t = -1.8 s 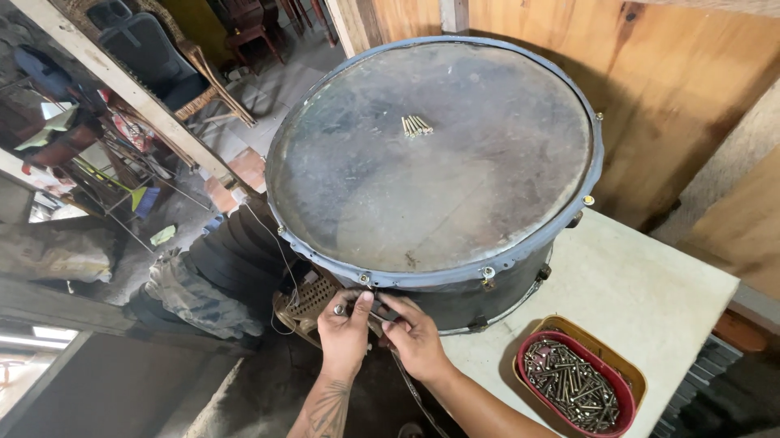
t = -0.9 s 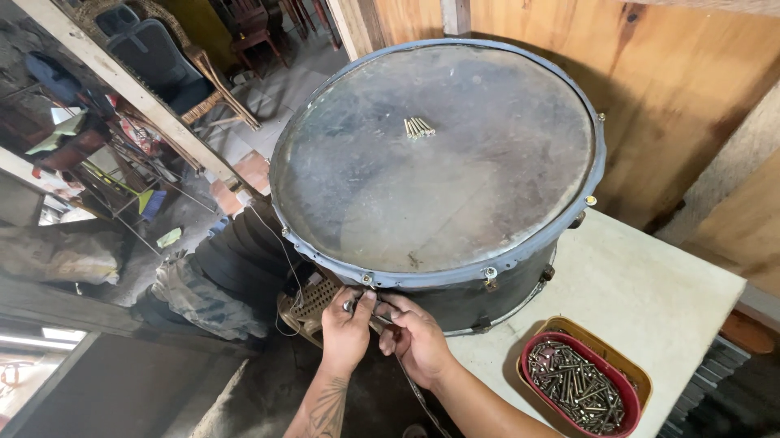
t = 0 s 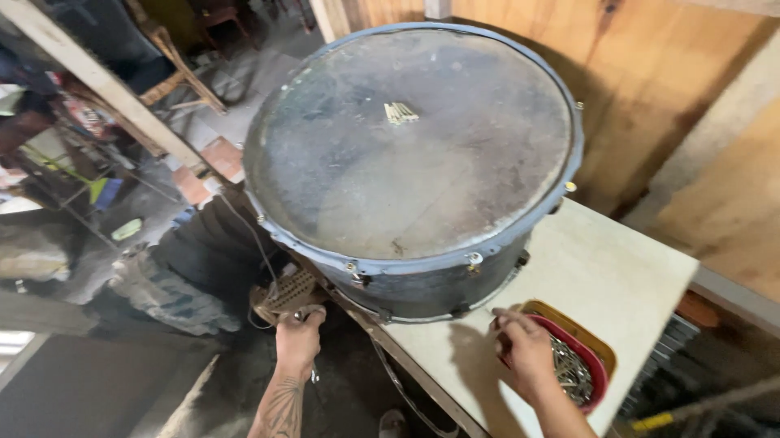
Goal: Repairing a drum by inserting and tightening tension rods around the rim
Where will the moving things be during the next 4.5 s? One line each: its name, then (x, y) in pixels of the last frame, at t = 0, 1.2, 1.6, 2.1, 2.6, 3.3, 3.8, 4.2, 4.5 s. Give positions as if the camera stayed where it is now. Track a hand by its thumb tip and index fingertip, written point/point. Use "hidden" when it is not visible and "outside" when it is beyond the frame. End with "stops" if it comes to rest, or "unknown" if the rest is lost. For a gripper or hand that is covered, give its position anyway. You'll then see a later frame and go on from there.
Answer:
small steel wrench: (305, 339) (368, 382) (352, 378) (326, 308) (339, 297) (342, 294) (337, 288) (335, 291) (339, 295)
left hand: (320, 312)/(325, 312) (387, 368)/(391, 370) (371, 365)/(377, 364) (345, 294)/(343, 289) (364, 280)/(352, 284) stops
right hand: (500, 321)/(491, 312) (520, 348)/(521, 356) (529, 351)/(524, 352) (523, 353)/(522, 346) (537, 353)/(532, 348) (525, 352)/(520, 349) (525, 349)/(518, 347) (527, 349)/(518, 350) (522, 354)/(520, 348)

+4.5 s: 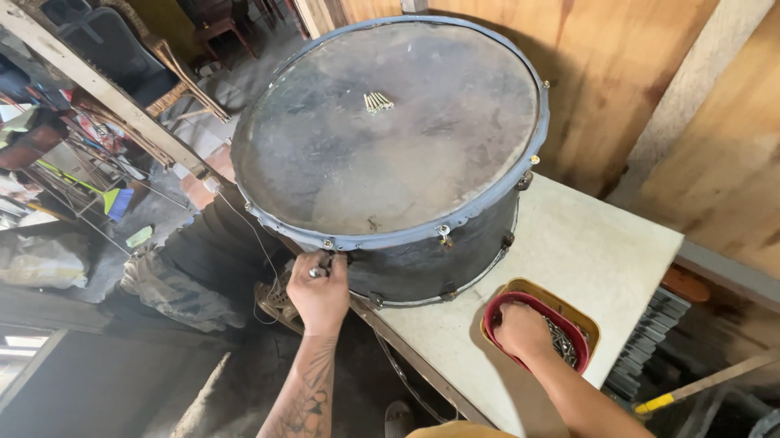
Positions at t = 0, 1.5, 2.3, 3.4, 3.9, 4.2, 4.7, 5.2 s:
small steel wrench: (317, 273) (295, 267) (302, 300) (316, 277) (326, 275) (315, 273) (302, 274) (302, 272)
metal tension rod: hidden (373, 291) (357, 283) hidden hidden hidden (362, 296) (337, 282)
left hand: (336, 257)/(332, 261) (314, 257)/(316, 252) (313, 225)/(320, 255) (336, 252)/(324, 252) (331, 257)/(332, 255) (335, 257)/(331, 258) (322, 263)/(325, 262) (321, 262)/(322, 275)
right hand: (503, 330)/(503, 325) (364, 293)/(368, 293) (359, 277)/(357, 272) (358, 275)/(355, 275) (360, 276)/(355, 277) (356, 273)/(351, 270) (356, 270)/(356, 270) (343, 260)/(348, 269)

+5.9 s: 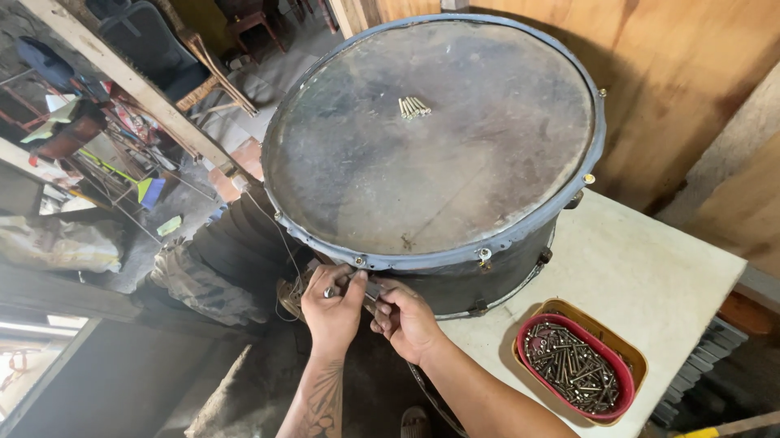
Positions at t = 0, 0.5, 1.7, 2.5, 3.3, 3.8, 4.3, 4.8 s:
small steel wrench: (330, 292) (335, 289) (334, 289) (340, 291) (345, 296) (339, 295) (342, 295) (335, 296)
left hand: (359, 273)/(355, 271) (368, 271)/(358, 284) (370, 275)/(358, 291) (361, 277)/(354, 291) (360, 280)/(359, 285) stops
right hand: (380, 296)/(380, 294) (379, 306)/(382, 298) (378, 291)/(376, 292) (377, 301)/(385, 304) (381, 305)/(382, 300) (382, 305)/(389, 306) (394, 296)/(376, 284) (396, 297)/(381, 285)

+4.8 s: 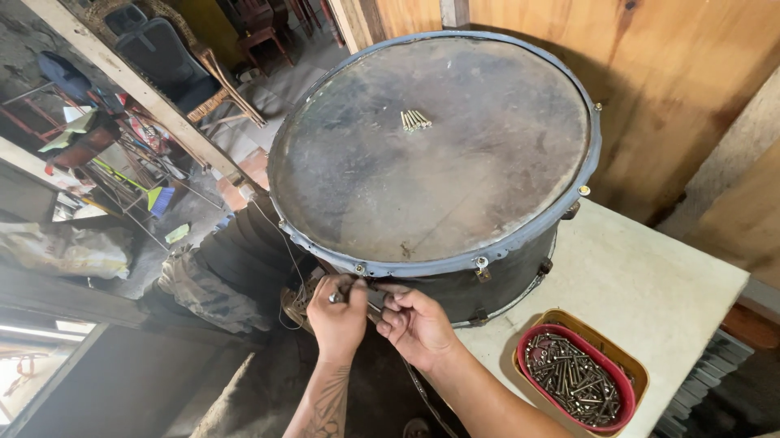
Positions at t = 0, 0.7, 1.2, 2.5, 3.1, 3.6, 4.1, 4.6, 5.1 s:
small steel wrench: (336, 298) (346, 307) (356, 320) stops
right hand: (395, 300)/(381, 288) (385, 315)/(378, 286) (382, 315)/(377, 290) stops

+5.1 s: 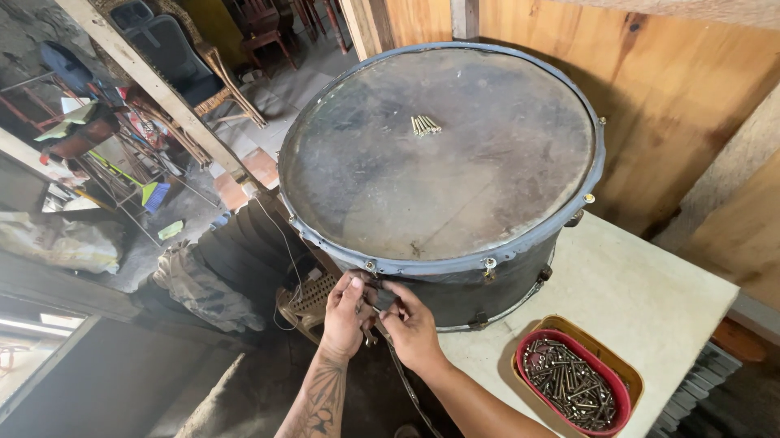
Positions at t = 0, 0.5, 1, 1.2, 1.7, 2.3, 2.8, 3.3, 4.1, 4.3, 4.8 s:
small steel wrench: (363, 320) (363, 316) (363, 314) (362, 310) (361, 310) (362, 306) (363, 309) (362, 309) (363, 288) stops
left hand: (358, 278)/(365, 291) (359, 276)/(360, 297) (358, 276)/(367, 289) (358, 275)/(362, 292) (357, 276)/(357, 294) (358, 272)/(359, 291) (356, 276)/(368, 290) (356, 274)/(365, 292) (377, 275)/(372, 282) stops
right hand: (384, 314)/(382, 285) (385, 314)/(384, 283) (385, 314)/(383, 283) (385, 313)/(386, 280) (387, 309)/(385, 281) (391, 309)/(384, 283) (392, 305)/(388, 280) (392, 305)/(389, 278) (408, 295)/(382, 281) (411, 255)/(395, 288) (393, 247)/(396, 278)

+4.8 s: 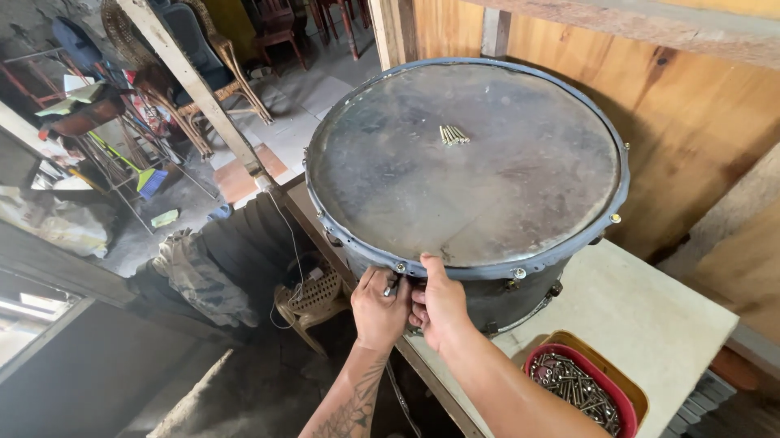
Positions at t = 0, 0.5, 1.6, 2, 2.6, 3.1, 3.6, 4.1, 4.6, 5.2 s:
large drum with blue rim: (466, 186) (466, 186) (466, 186) (466, 186) (466, 186) (466, 186) (466, 186) (449, 192) stops
small steel wrench: (389, 288) (394, 290) (392, 292) (389, 291) (391, 288) (307, 262) (317, 278) (408, 320) (409, 328) (414, 322)
left hand: (402, 276)/(395, 282) (402, 277)/(397, 283) (399, 280)/(394, 280) (399, 277)/(395, 280) (400, 277)/(393, 278) (324, 254)/(310, 240) (334, 267)/(337, 264) (420, 314)/(406, 297) (451, 306)/(429, 309) (439, 309)/(427, 306)
right hand: (421, 250)/(421, 281) (431, 248)/(430, 287) (438, 287)/(427, 290) (442, 283)/(444, 293) (437, 284)/(433, 289) (476, 329)/(472, 312) (497, 329)/(538, 289) (564, 263)/(568, 230) (523, 335)/(523, 318) (450, 317)/(448, 300)

